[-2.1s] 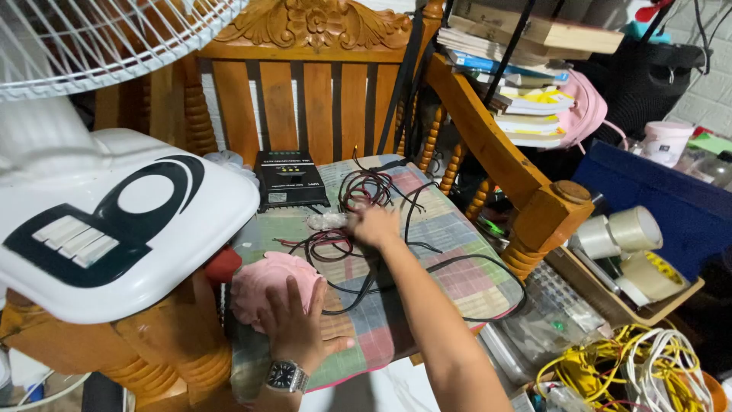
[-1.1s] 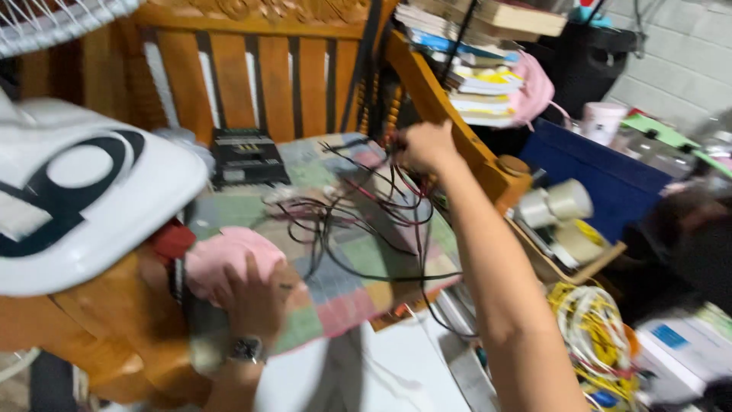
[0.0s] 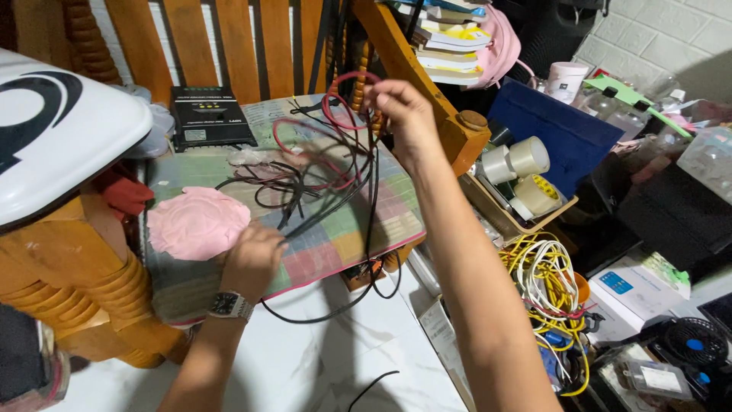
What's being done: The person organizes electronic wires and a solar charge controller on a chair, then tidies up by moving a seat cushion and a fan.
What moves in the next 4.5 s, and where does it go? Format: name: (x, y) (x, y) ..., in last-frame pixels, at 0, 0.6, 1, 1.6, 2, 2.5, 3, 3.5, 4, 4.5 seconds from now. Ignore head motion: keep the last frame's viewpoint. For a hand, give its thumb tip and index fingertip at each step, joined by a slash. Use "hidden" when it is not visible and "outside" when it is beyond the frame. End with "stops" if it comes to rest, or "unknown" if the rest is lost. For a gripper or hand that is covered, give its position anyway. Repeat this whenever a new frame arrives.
red and black twin wire: (341, 128) (303, 184) (277, 202) (298, 202) (356, 177) (406, 208) (499, 259) (539, 265) (446, 331) (435, 370)
long black cable: (368, 235) (369, 266) (362, 292) (358, 310) (358, 279) (351, 284) (356, 257) (350, 289) (368, 289) (382, 257)
thin black wire piece: (372, 387) (372, 387) (372, 387) (372, 387) (372, 387) (372, 387) (372, 387) (372, 387) (372, 387) outside
left hand: (285, 244)/(281, 240) (342, 284)/(335, 265) (338, 284)/(338, 270) (338, 272)/(334, 267) (340, 300)/(342, 285) (370, 253)/(362, 212) (390, 238)/(387, 234) (370, 332)/(383, 331) (363, 282)/(365, 280) (368, 266)/(374, 238)
right hand: (378, 97)/(377, 87) (337, 133)/(332, 122) (320, 198)/(310, 185) (339, 236)/(338, 224) (417, 181)/(410, 184) (416, 177)/(414, 184) (505, 230)/(502, 232) (574, 256)/(573, 255) (450, 276)/(460, 262) outside

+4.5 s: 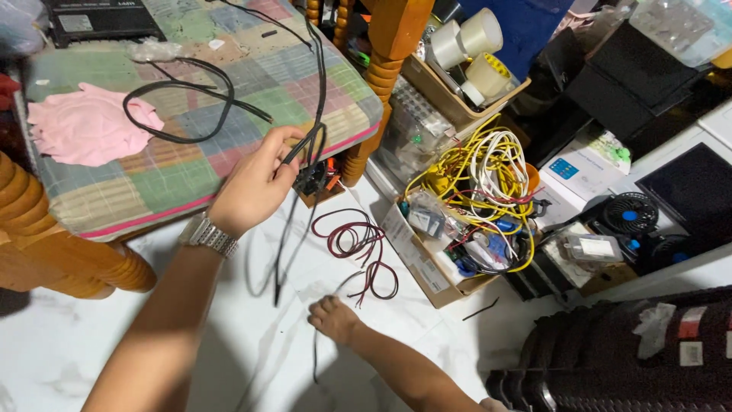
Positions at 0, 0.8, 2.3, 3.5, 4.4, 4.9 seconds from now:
long black cable: (307, 154) (308, 187) (317, 169) (246, 183) (245, 139) (346, 239)
thin black wire piece: (318, 320) (479, 249) hidden hidden hidden hidden
left hand: (292, 165)/(297, 134) (300, 195)/(300, 163) (304, 162)/(317, 202) (217, 111)/(251, 93) (289, 156)/(271, 154) (348, 255)/(332, 266)
right hand: (334, 331)/(307, 316) (470, 200)/(470, 196) (371, 139)/(381, 129) (317, 278)/(301, 257) (341, 207)/(339, 203) (380, 236)/(363, 207)

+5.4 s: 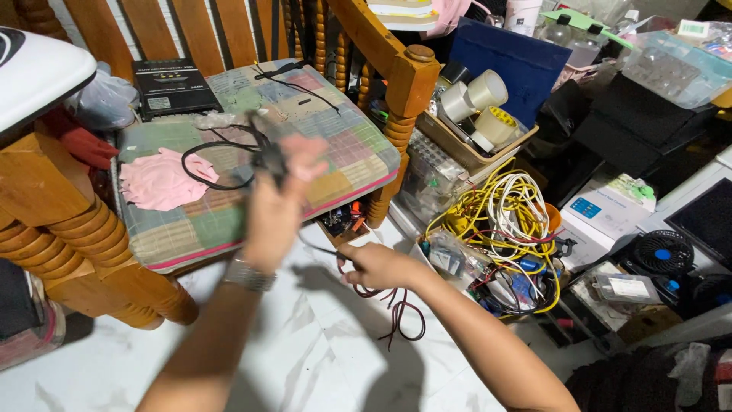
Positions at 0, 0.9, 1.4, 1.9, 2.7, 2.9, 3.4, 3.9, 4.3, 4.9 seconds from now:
long black cable: (272, 166) (367, 216) (327, 193) (360, 255) (375, 274) (380, 265) (386, 257) (368, 235) (388, 236) (466, 234)
left hand: (309, 168)/(311, 169) (343, 213)/(350, 224) (352, 211)/(333, 217) (345, 216)/(349, 263) (356, 253)/(357, 251) (358, 239)/(366, 220) (362, 226)/(351, 200) (336, 213)/(329, 206) (344, 219)/(350, 215) (379, 238)/(376, 218)
right hand: (344, 276)/(341, 261) (384, 218)/(377, 204) (348, 267)/(349, 260) (371, 245)/(351, 230) (365, 223)/(362, 219) (371, 210)/(367, 208) (374, 219)/(372, 218) (373, 234)/(385, 189) (362, 258)/(361, 214) (436, 214)/(429, 197)

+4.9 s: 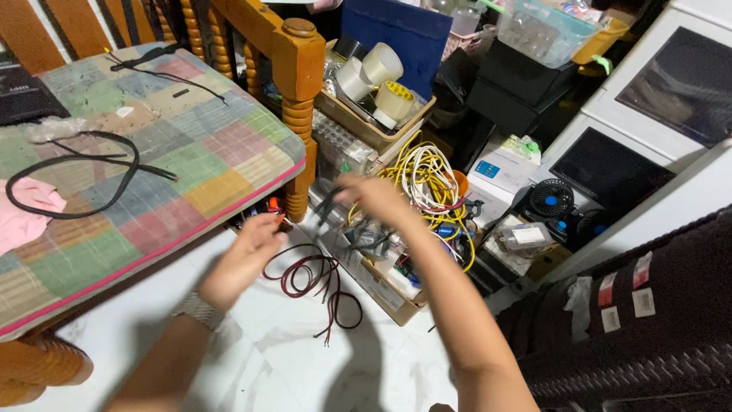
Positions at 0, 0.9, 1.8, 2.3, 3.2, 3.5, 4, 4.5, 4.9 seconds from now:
red and black twin wire: (316, 284) (316, 284) (316, 284) (316, 284) (312, 275) (324, 275) (317, 269) (425, 153) (426, 171)
long black cable: (357, 223) (419, 245) (410, 234) (395, 216) stops
left hand: (282, 238)/(277, 216) (226, 226)/(230, 215) (235, 233)/(243, 224) (246, 233)/(251, 226) (269, 260)/(274, 253) (274, 269)/(277, 263) (277, 253)/(277, 247) (280, 253)/(282, 242) (286, 262)/(286, 254)
right hand: (342, 198)/(333, 180) (410, 215)/(401, 203) (387, 238)/(380, 222) (343, 282)/(343, 281) (330, 286)/(323, 279) (336, 306)/(329, 289) (331, 283)/(336, 276) (411, 178)/(419, 153) (414, 204)/(413, 202)

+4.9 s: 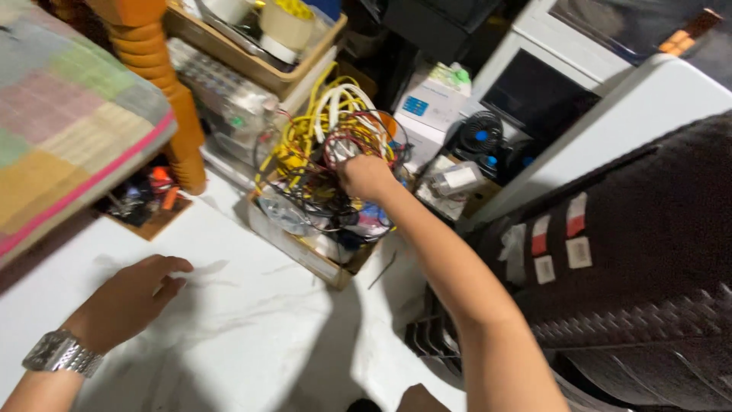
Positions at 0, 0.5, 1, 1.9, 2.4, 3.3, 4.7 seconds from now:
small black wire scrap: (384, 269) (391, 270) (357, 314) hidden hidden hidden hidden
left hand: (185, 282)/(186, 270) (202, 284)/(206, 268) (195, 277)/(202, 259) outside outside outside outside
right hand: (349, 180)/(348, 177) (381, 291)/(381, 288) (347, 306)/(342, 302) (179, 263)/(187, 252) outside (104, 201)/(100, 190) (109, 108)/(128, 93)

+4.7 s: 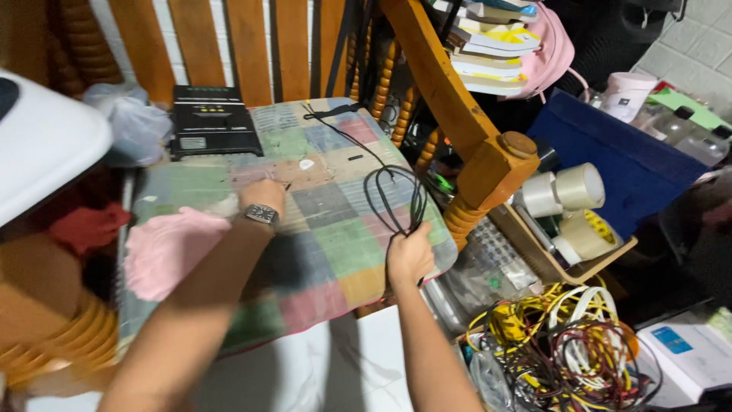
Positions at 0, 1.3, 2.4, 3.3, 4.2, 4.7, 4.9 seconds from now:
short thick black cable: (398, 201) (404, 210) (448, 227) (542, 394) (563, 402) stops
thin black wire with yellow tip: (347, 136) (333, 144) (370, 229) hidden hidden hidden hidden
left hand: (276, 192)/(277, 188) (357, 153)/(359, 150) (376, 254)/(385, 259) outside/(341, 390) outside/(333, 410) (308, 256)/(310, 234) (249, 205)/(246, 190)
right hand: (405, 235)/(422, 229) (409, 245)/(416, 248) (431, 249)/(428, 246) (563, 399)/(576, 385) outside/(508, 376) (346, 240)/(355, 219) (370, 231)/(376, 225)

